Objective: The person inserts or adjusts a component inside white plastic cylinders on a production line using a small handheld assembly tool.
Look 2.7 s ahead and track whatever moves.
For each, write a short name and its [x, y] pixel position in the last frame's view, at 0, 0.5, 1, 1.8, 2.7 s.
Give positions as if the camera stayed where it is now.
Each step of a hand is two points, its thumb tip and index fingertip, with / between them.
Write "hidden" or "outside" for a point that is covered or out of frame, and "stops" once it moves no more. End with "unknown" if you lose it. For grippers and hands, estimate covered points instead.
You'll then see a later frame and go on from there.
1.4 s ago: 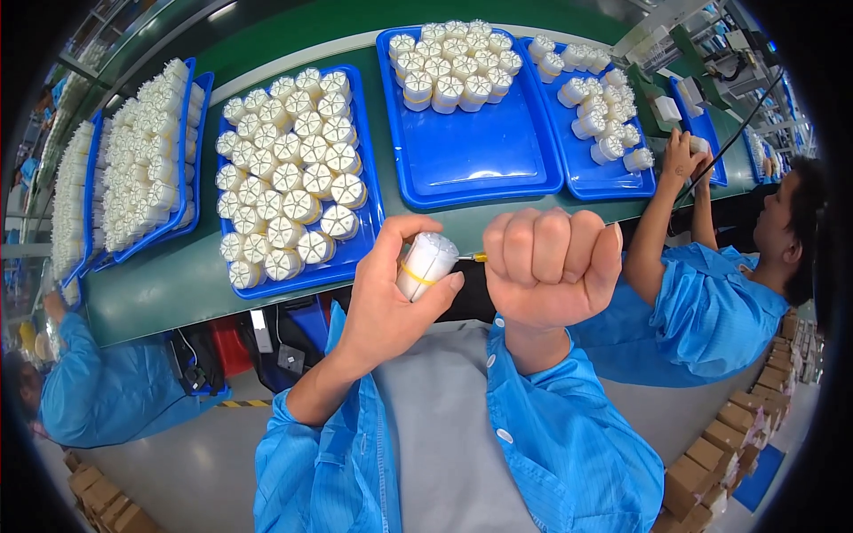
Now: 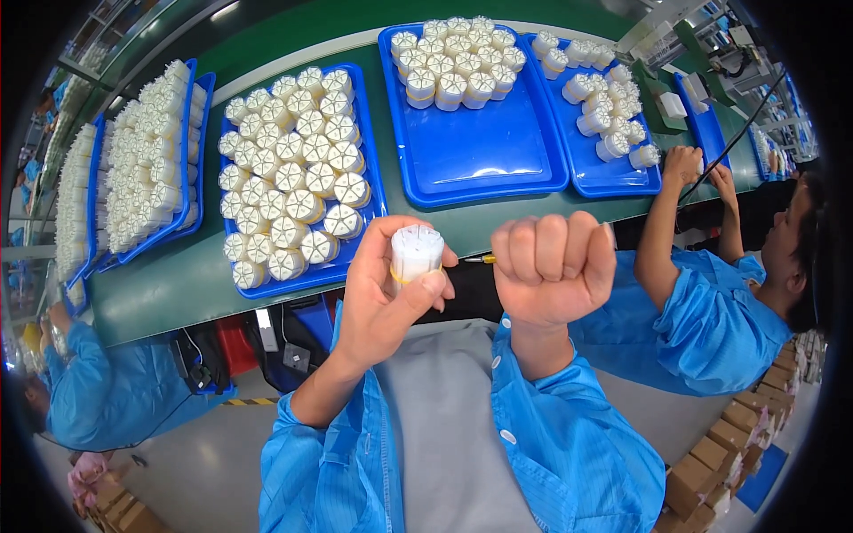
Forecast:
white plastic cylinder with yellow rubber band: [416, 257] [428, 280] stops
small yellow-handled assembly tool: [486, 259] [470, 270] [466, 260] hidden hidden
left hand: [435, 274]/[429, 231] [459, 298]/[443, 249] [452, 282]/[443, 253] stops
right hand: [606, 224]/[570, 270] [611, 246]/[567, 294] [569, 183]/[554, 249] [551, 189]/[538, 253] [530, 187]/[521, 252]

